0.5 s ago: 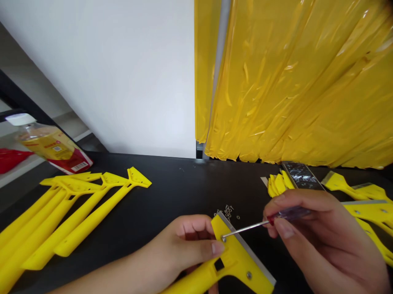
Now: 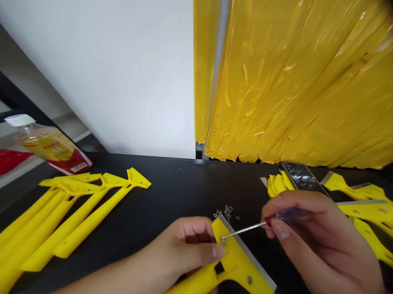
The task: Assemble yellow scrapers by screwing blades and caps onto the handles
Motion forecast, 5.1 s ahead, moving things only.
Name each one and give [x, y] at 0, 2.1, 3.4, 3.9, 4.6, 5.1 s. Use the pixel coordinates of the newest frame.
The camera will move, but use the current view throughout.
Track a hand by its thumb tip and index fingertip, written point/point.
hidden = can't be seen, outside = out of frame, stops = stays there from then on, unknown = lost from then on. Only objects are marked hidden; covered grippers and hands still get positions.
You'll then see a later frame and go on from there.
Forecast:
screwdriver with dark red handle: [270, 220] [254, 242] [255, 244] [253, 242] [250, 239] [250, 240]
assembled yellow scraper: [212, 273] [202, 253] [202, 253] [202, 252] [199, 251] [199, 252]
left hand: [227, 248]/[229, 248] [217, 225]/[211, 234] [216, 225]/[210, 234] [217, 225]/[211, 233] [213, 221]/[207, 229] [212, 220]/[205, 227]
right hand: [276, 222]/[272, 210] [257, 245]/[254, 243] [258, 245]/[263, 257] unknown

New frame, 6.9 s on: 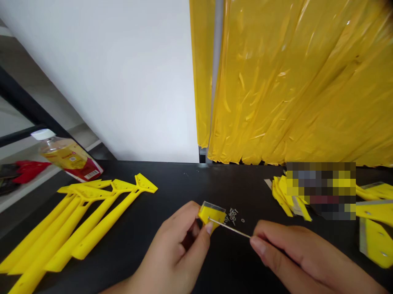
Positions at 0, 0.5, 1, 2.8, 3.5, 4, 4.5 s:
screwdriver with dark red handle: [253, 239] [246, 242] [239, 245] hidden [301, 200] [312, 195] hidden
assembled yellow scraper: [203, 229] [203, 244] [201, 248] outside stops
yellow scraper handle: [124, 204] [124, 204] [124, 204] [147, 237] [193, 255] [196, 255] [195, 258]
left hand: [214, 228]/[208, 240] [216, 236]/[217, 245] [212, 240]/[220, 250] [171, 208]/[169, 187] [211, 223]/[214, 246] [213, 230]/[216, 253] [214, 233]/[206, 260]

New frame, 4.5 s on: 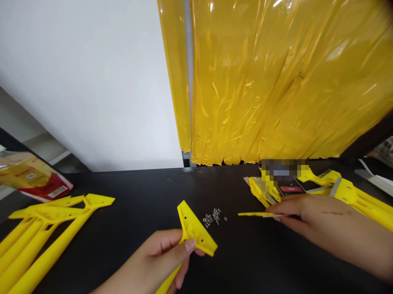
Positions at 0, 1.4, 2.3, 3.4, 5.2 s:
screwdriver with dark red handle: hidden [277, 203] [271, 202] hidden [287, 225]
yellow scraper handle: [176, 266] [177, 268] [176, 270] [216, 291] outside
steel scraper blade: hidden hidden [263, 198] [236, 266] [228, 259]
left hand: [197, 238]/[190, 266] [197, 235]/[184, 274] [200, 238]/[195, 258] [237, 279]/[234, 283] [228, 254]/[235, 281]

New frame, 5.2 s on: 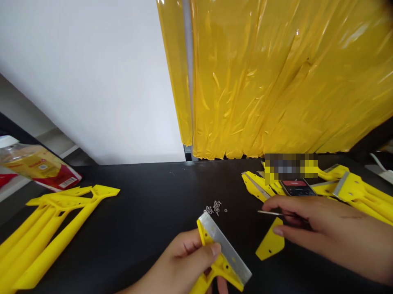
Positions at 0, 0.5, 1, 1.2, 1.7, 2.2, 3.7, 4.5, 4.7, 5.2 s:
screwdriver with dark red handle: [287, 216] [271, 225] [270, 224] [269, 223] [232, 227] [236, 232] [247, 261] [245, 222] [243, 216] [243, 213]
yellow scraper handle: [206, 276] [202, 279] [200, 276] [198, 275] [196, 277] [202, 286] [194, 251] [193, 274] [190, 263] [187, 262]
yellow scraper cap plate: [271, 240] [270, 237] [268, 235] [267, 234] [224, 245] [229, 248] [205, 237] [206, 224] [200, 220] [198, 219]
steel scraper blade: [226, 247] [226, 245] [225, 242] [224, 242] [209, 224] [226, 240] hidden [209, 211] [201, 208] [200, 207]
left hand: [226, 241]/[233, 267] [222, 238]/[229, 264] [219, 235]/[226, 257] [218, 236]/[228, 256] [213, 236]/[223, 252] [229, 252]/[228, 256] [205, 251]/[218, 240] [212, 229]/[219, 240] [205, 219]/[210, 248] [201, 217]/[209, 247]
right hand: [277, 231]/[265, 210] [279, 243]/[267, 225] unknown

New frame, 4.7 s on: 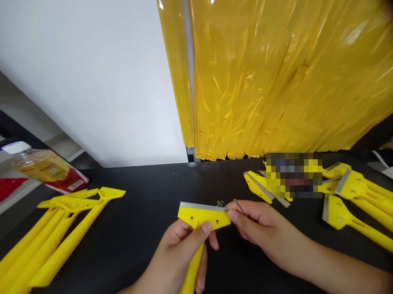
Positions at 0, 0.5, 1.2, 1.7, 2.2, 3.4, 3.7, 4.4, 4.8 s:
screwdriver with dark red handle: [246, 214] [246, 211] [250, 213] [250, 226] [250, 227] [254, 177] [251, 182] [247, 189] [249, 190]
yellow scraper handle: [195, 260] [192, 258] [194, 262] [194, 260] [195, 260] [184, 245] stops
yellow scraper cap plate: [204, 218] [202, 218] [205, 222] [203, 220] [204, 220] [191, 205] stops
steel scraper blade: [204, 207] [203, 206] [206, 211] [204, 209] [205, 209] [192, 195] stops
left hand: [209, 218]/[214, 245] [205, 215]/[213, 244] [208, 221]/[214, 252] [207, 220]/[209, 251] [206, 219]/[214, 241] [196, 204]/[204, 224] [197, 205]/[203, 226] stops
right hand: [227, 213]/[229, 229] [234, 212]/[230, 209] [228, 214]/[237, 223] [232, 212]/[243, 233] [231, 215]/[233, 230] [246, 179]/[246, 177] [246, 183]/[242, 182] [241, 190]/[237, 191] [242, 191]/[240, 194]

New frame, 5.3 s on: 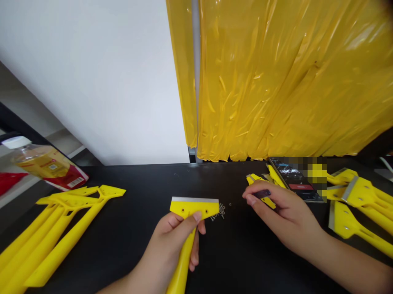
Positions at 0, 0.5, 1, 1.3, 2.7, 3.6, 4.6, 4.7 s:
screwdriver with dark red handle: [254, 196] [268, 232] [264, 229] [264, 232] [247, 229] [249, 245] [249, 232] [253, 233]
yellow scraper handle: [186, 250] [190, 255] [192, 258] [192, 257] [193, 260] stops
yellow scraper cap plate: [194, 209] [200, 215] [201, 217] [202, 216] [201, 217] [206, 222] [203, 219] [203, 219]
steel scraper blade: [195, 199] [201, 204] [203, 206] [203, 206] [202, 207] [208, 212] [205, 209] [205, 209]
small silver screw: [230, 204] [213, 219] [214, 220] [215, 221] [213, 221] [217, 228] [215, 224] [215, 224]
left hand: [200, 209]/[203, 232] [207, 215]/[204, 239] [210, 216]/[206, 241] [210, 217]/[206, 242] [211, 218]/[202, 252] [217, 223]/[203, 261] [213, 219]/[201, 255] [212, 220]/[202, 256]
right hand: [249, 196]/[246, 198] [263, 240]/[254, 234] [263, 233]/[252, 230] [262, 237]/[251, 231] [259, 236]/[248, 240] [258, 253]/[248, 259] [247, 241]/[250, 233] [249, 238]/[250, 228]

